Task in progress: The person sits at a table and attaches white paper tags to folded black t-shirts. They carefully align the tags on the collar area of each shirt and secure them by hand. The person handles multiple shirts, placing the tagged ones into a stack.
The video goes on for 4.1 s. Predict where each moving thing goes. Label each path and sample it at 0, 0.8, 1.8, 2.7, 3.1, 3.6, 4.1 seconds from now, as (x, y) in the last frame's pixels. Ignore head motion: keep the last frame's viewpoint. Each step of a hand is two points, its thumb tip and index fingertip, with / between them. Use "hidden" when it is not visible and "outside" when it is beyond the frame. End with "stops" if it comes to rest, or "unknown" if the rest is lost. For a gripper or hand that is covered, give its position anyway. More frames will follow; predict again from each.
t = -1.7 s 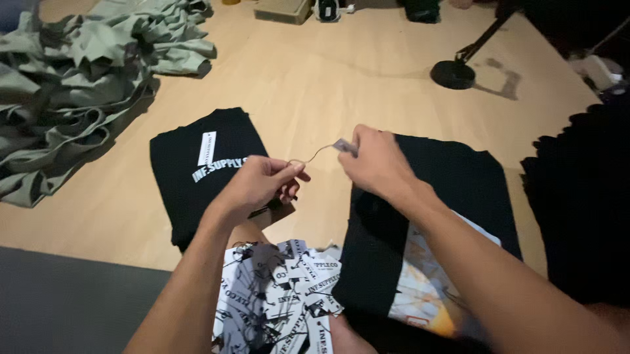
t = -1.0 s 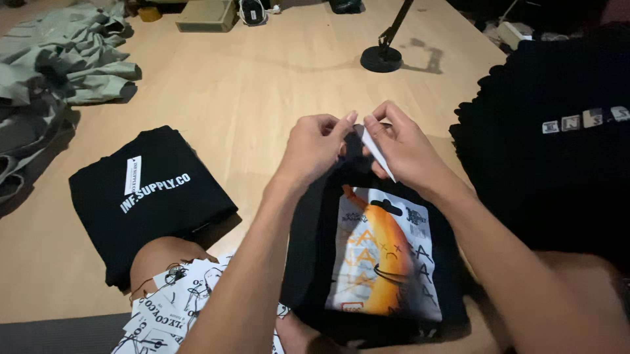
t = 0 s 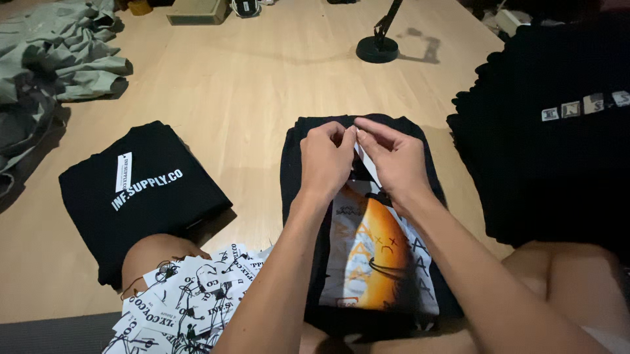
white paper hang tag with black string: (366, 162) (374, 163) (361, 170) (367, 177) (361, 202) stops
left hand: (347, 130)/(353, 142) (368, 136)/(364, 138) (362, 146)/(361, 133) (381, 169)/(377, 168) (403, 152)/(385, 172) (350, 126)/(355, 122) (322, 127)/(302, 131)
right hand: (353, 136)/(352, 120) (376, 131)/(371, 129) (398, 130)/(393, 128) (422, 120)/(416, 127) (409, 125)/(408, 122) (386, 123)/(384, 117) (405, 137)/(409, 136)

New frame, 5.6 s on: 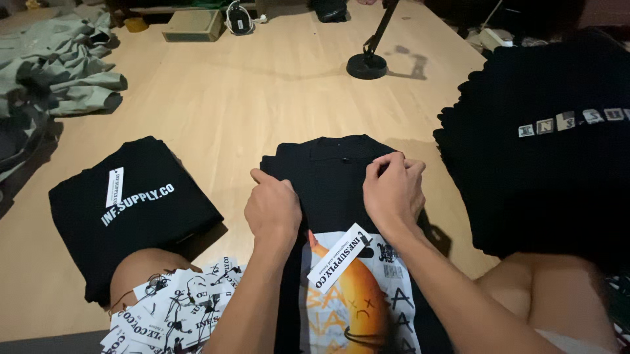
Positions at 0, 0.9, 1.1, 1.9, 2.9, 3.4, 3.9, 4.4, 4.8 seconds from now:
left hand: (276, 184)/(266, 186) (340, 159)/(349, 155) (341, 158)/(348, 155) (337, 154)/(346, 154) (339, 161)/(348, 158) (339, 158)/(345, 157) (344, 153)/(347, 162) (341, 157)/(346, 160) (343, 159)/(347, 160)
right hand: (380, 165)/(380, 168) (366, 156)/(365, 156) (362, 159)/(363, 158) (351, 162)/(353, 163) (353, 159)/(355, 163) (356, 158)/(357, 159) stops

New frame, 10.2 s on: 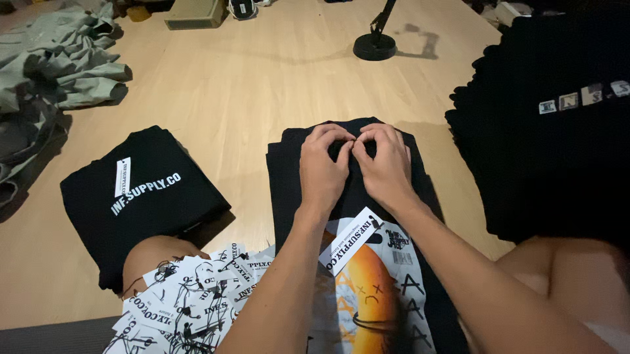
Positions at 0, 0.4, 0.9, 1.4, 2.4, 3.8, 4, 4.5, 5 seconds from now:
white paper hang tag with black string: (350, 241) (350, 240) (350, 240) (349, 240) (350, 240) (350, 240) (351, 239) (356, 220) (350, 194)
left hand: (349, 142)/(355, 139) (347, 140)/(352, 136) (348, 138)/(353, 135) (349, 144)/(353, 136) (345, 141)/(351, 137) (343, 137)/(345, 138) (329, 132)/(335, 134) (311, 128)/(322, 128) (339, 147)/(340, 150)

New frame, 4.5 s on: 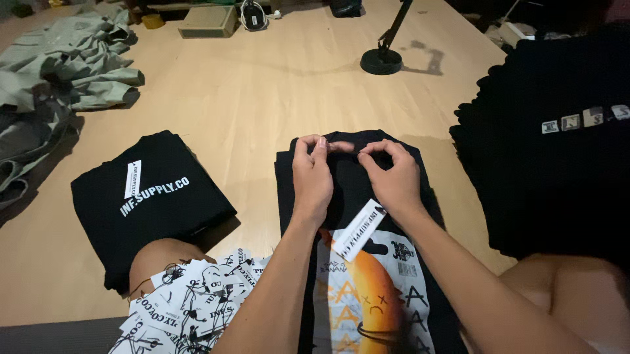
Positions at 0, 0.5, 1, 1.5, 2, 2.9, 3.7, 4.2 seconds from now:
white paper hang tag with black string: (359, 230) (355, 205) (361, 207) (358, 202) (364, 200) (369, 191) stops
left hand: (319, 139)/(329, 140) (345, 158)/(346, 161) (356, 166)/(358, 168) (347, 151)/(351, 151) (350, 161)/(353, 161) (351, 171)/(354, 170) (363, 181)/(366, 177) (362, 180)/(362, 179)
right hand: (361, 155)/(362, 153) (361, 157)/(362, 154) (375, 168)/(370, 165) (383, 157)/(382, 160) (370, 180)/(371, 167) (379, 165)/(369, 166) (376, 167)/(368, 168) (382, 167)/(377, 165)

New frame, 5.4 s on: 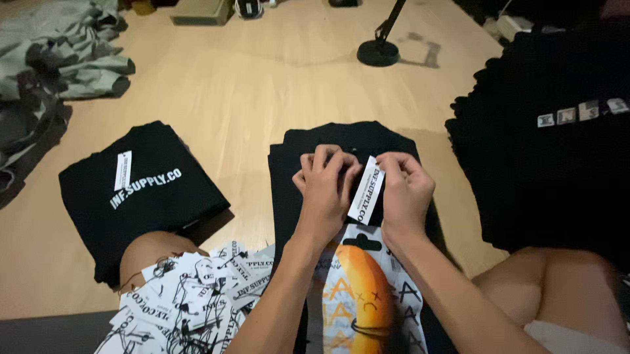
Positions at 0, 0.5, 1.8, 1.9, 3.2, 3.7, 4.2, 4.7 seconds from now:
white paper hang tag with black string: (366, 191) (374, 196) (363, 198) (363, 198) (363, 198) (365, 195) (374, 189) (369, 169)
folded black t-shirt with banana print: (358, 251) (358, 251) (358, 251) (359, 248) (359, 243) (361, 239) (365, 236) (362, 213)
left hand: (358, 167)/(359, 167) (363, 172)/(369, 172) (308, 172)/(285, 179) (300, 172)/(277, 175) (299, 173)/(276, 182) (284, 168)/(274, 165) (305, 164)/(281, 175) (298, 154)/(282, 163)
right hand: (381, 162)/(378, 163) (380, 161)/(376, 163) (394, 165)/(400, 156) (394, 167)/(413, 157) (402, 164)/(420, 168) (418, 159)/(422, 155) (410, 170)/(435, 165) (408, 165)/(434, 145)

